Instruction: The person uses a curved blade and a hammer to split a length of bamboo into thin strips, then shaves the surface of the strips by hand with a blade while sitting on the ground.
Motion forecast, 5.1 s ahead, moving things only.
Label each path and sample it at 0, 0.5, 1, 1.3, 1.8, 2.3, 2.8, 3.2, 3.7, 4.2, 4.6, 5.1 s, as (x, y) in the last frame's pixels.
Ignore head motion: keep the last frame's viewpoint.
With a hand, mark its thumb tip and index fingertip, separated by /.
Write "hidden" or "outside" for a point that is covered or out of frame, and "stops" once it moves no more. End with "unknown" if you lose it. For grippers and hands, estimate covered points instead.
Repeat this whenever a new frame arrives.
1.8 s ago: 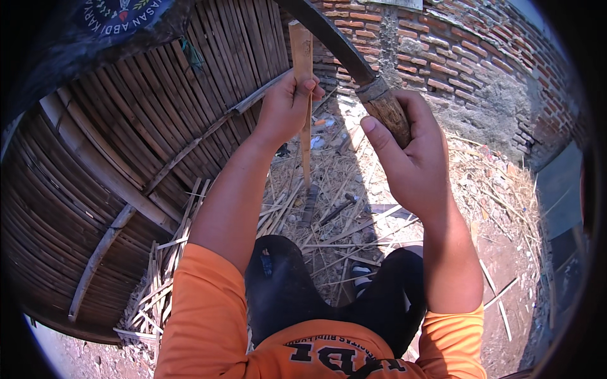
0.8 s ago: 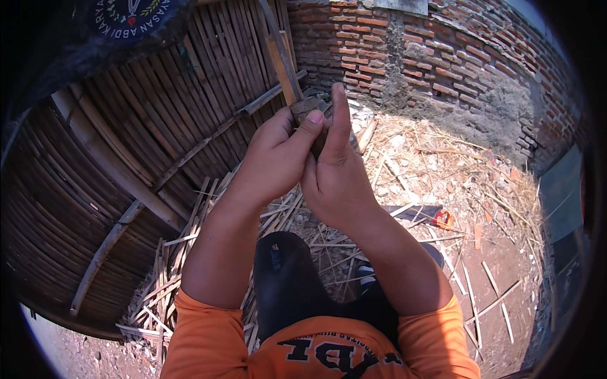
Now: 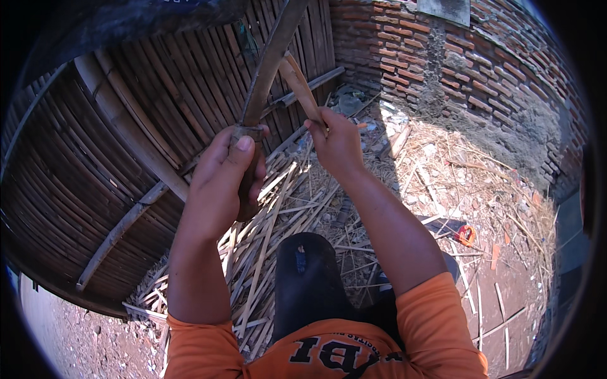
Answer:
curved machete with wooden handle: (262, 85) (249, 89) (251, 95) (255, 97) (259, 99) (254, 87) (331, 107) (292, 107) (263, 84) (238, 66) (221, 54) (293, 70)
long bamboo strip: (308, 102) (305, 107) (309, 107) (313, 110) (315, 112) (333, 98) (388, 112) (382, 136) (316, 114) (291, 127) (315, 106) (354, 109)
black-handled hammer: (372, 215) (372, 215) (372, 215) (372, 215) (372, 215) (372, 215) (372, 215) (372, 215) (372, 215) (376, 215) (378, 215) (421, 146)
left hand: (245, 132)/(263, 133) (226, 134)/(251, 132) (227, 137)/(250, 135) (232, 139)/(252, 138) (235, 147)/(253, 143) (233, 117)/(260, 115) (341, 78)/(347, 89) (303, 77)/(308, 86) (173, 87)/(190, 88) (127, 98)/(144, 95) (195, 90)/(212, 98) (268, 99)/(278, 118)
right hand: (310, 122)/(315, 120) (307, 124)/(311, 120) (311, 124)/(315, 121) (314, 126)/(318, 121) (318, 127)/(321, 122) (332, 112)/(337, 104) (382, 107)/(382, 102) (406, 121)/(409, 121) (358, 227)/(364, 224) (355, 229)/(359, 226) (370, 219)/(367, 223) (420, 161)/(420, 168)

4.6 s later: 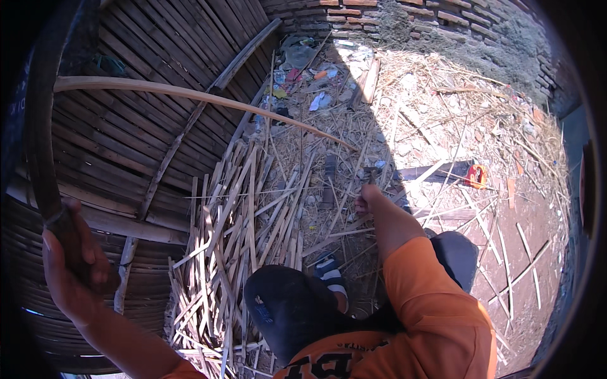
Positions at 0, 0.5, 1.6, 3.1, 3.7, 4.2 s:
curved machete with wooden handle: (43, 152) (72, 146) (79, 151) (120, 115) (118, 119) (129, 118)
long bamboo strip: (218, 100) (198, 152) (251, 238) (308, 236) (304, 237) (314, 255)
black-handled hammer: (369, 182) (401, 93) hidden hidden hidden hidden
left hand: (41, 234)/(71, 199) (71, 229)/(122, 209) (98, 248)/(157, 238) (131, 250)/(189, 227) (128, 241)/(194, 235) (152, 265)/(209, 243)
right hand: (361, 187)/(358, 192) (407, 119)/(408, 127) unknown

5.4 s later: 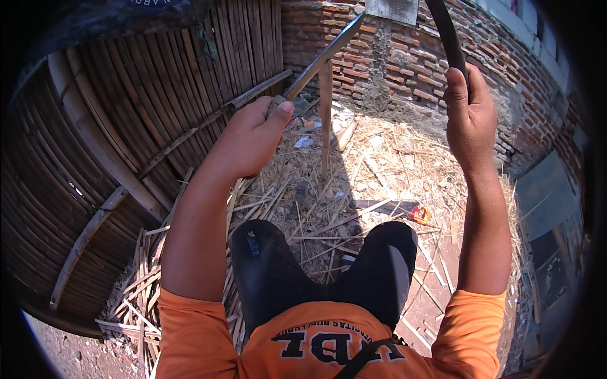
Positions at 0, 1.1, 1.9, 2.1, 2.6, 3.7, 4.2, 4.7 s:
curved machete with wooden handle: (309, 74) (319, 80) (304, 77) (309, 76) (297, 72) (308, 79) stops
black-handled hammer: (448, 34) (394, 65) (458, 43) (488, 30) (423, 38) (432, 44) (419, 49) (412, 51)
left hand: (289, 103)/(284, 126) (300, 110)/(288, 123) (299, 126)/(276, 124) (299, 126)/(279, 124) (281, 122)/(266, 121) (294, 127)/(278, 126) stops
right hand: (443, 71)/(440, 73) (418, 104)/(422, 112) (459, 82)/(444, 69) (494, 57)/(472, 41) (444, 77)/(437, 64) (439, 79)/(437, 80) (430, 85)/(431, 86) (430, 96)/(434, 94)

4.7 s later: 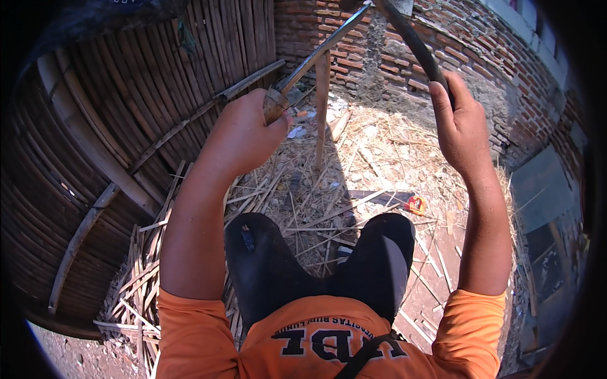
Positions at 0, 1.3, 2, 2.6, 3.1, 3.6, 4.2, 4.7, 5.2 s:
curved machete with wooden handle: (305, 67) (309, 69) (299, 68) (307, 69) (305, 68) (293, 69) (293, 70) (302, 70) (300, 71)
black-handled hammer: (412, 38) (453, 24) (394, 45) (441, 26) (459, 24) (441, 24) (468, 19) (444, 23) (444, 28)
right hand: (430, 84)/(434, 83) (456, 69)/(451, 71) (420, 84)/(425, 86) (453, 72)/(443, 72) (467, 69)/(450, 72) (455, 65)/(444, 68) (459, 56)/(447, 63) (441, 65)/(442, 73) (446, 65)/(441, 74)

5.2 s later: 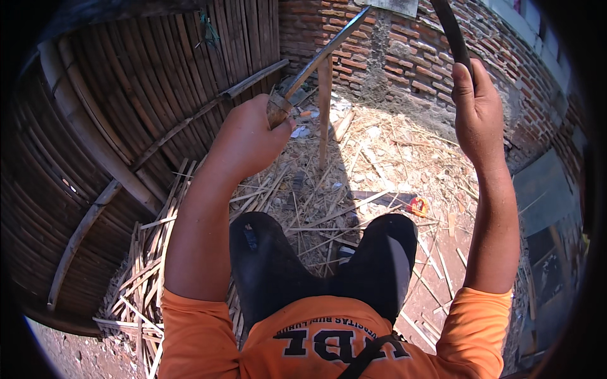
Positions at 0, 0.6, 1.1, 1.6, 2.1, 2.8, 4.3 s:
curved machete with wooden handle: (308, 69) (305, 70) (311, 75) (310, 71) (321, 74) (306, 66) (292, 69)
black-handled hammer: (452, 30) (404, 48) (391, 57) (402, 50) (389, 67) (493, 25) (456, 24)
right hand: (454, 67)/(449, 76) (426, 82)/(435, 93) (411, 86)/(422, 96) (426, 85)/(438, 99) (410, 97)/(422, 102) (481, 58)/(461, 61) (451, 58)/(448, 70)

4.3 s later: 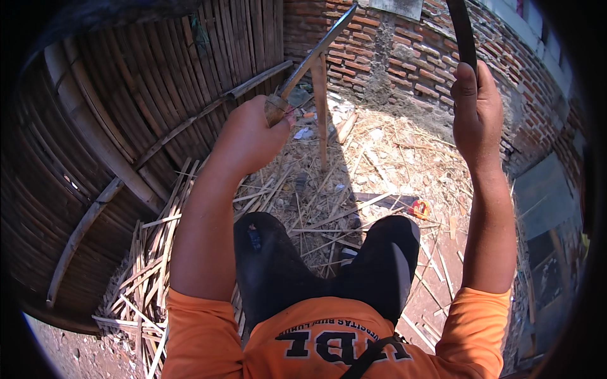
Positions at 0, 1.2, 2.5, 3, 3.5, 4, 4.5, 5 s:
black-handled hammer: (463, 30) (419, 26) (470, 19) (449, 21) (454, 19) (455, 18) (459, 22) (424, 31)
left hand: (291, 122)/(274, 120) (292, 125)/(272, 125) (277, 124)/(259, 125) (280, 119)/(256, 120) (277, 121)/(253, 122) (282, 121)/(259, 122) (281, 122)/(259, 124) (282, 126)/(262, 126)
right hand: (458, 64)/(454, 75) (441, 58)/(444, 78) (478, 41)/(470, 31) (459, 42)/(451, 29) (461, 35)/(450, 26) (454, 44)/(451, 49) (457, 42)/(451, 46) (426, 64)/(429, 68)

